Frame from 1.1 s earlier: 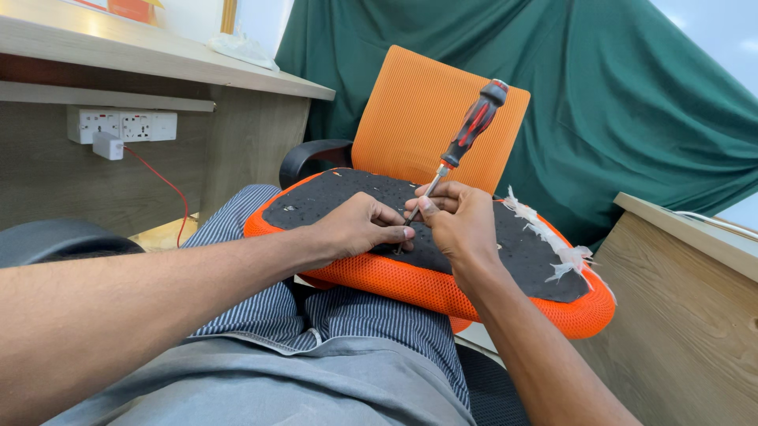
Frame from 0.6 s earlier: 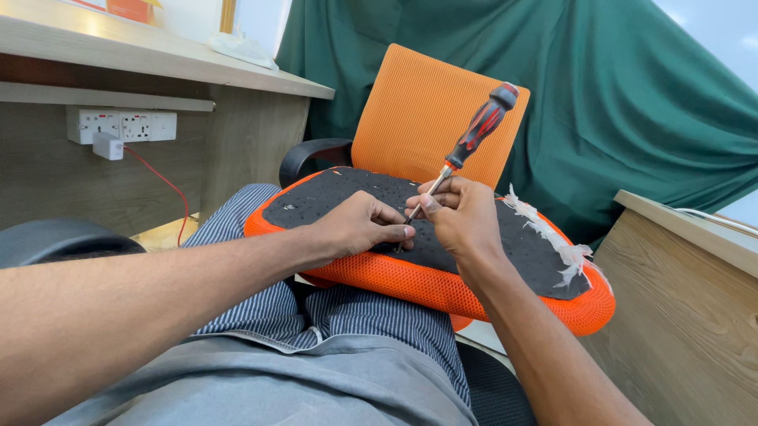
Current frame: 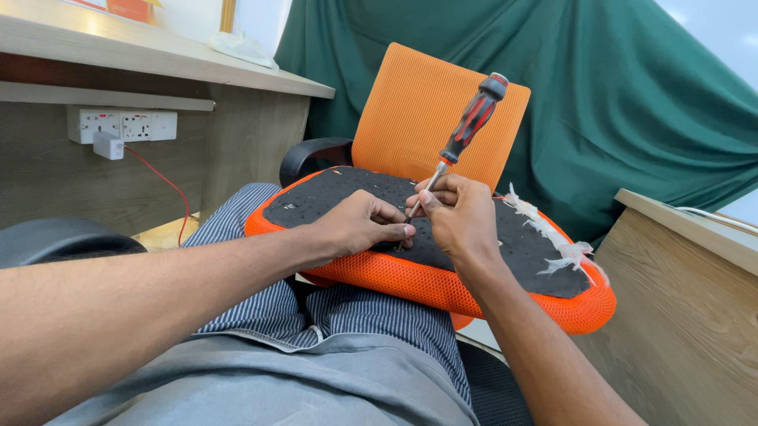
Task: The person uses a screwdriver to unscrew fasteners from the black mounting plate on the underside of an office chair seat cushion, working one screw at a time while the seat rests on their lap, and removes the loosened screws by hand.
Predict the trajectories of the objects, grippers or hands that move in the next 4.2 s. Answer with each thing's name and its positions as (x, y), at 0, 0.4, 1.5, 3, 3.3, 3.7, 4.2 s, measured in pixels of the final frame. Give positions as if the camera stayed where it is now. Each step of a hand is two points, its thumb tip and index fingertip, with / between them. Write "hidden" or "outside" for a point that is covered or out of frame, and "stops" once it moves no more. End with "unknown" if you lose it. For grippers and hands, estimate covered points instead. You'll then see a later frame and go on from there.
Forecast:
red and black screwdriver: (456, 146) (441, 142) (461, 152) (457, 151) (448, 145) (456, 148) (483, 159)
right hand: (421, 190)/(417, 188) (413, 188)/(415, 189) (415, 193)/(420, 193) (420, 190)/(419, 189) (411, 192)/(423, 197) (415, 185)/(417, 185) (443, 184)/(450, 196)

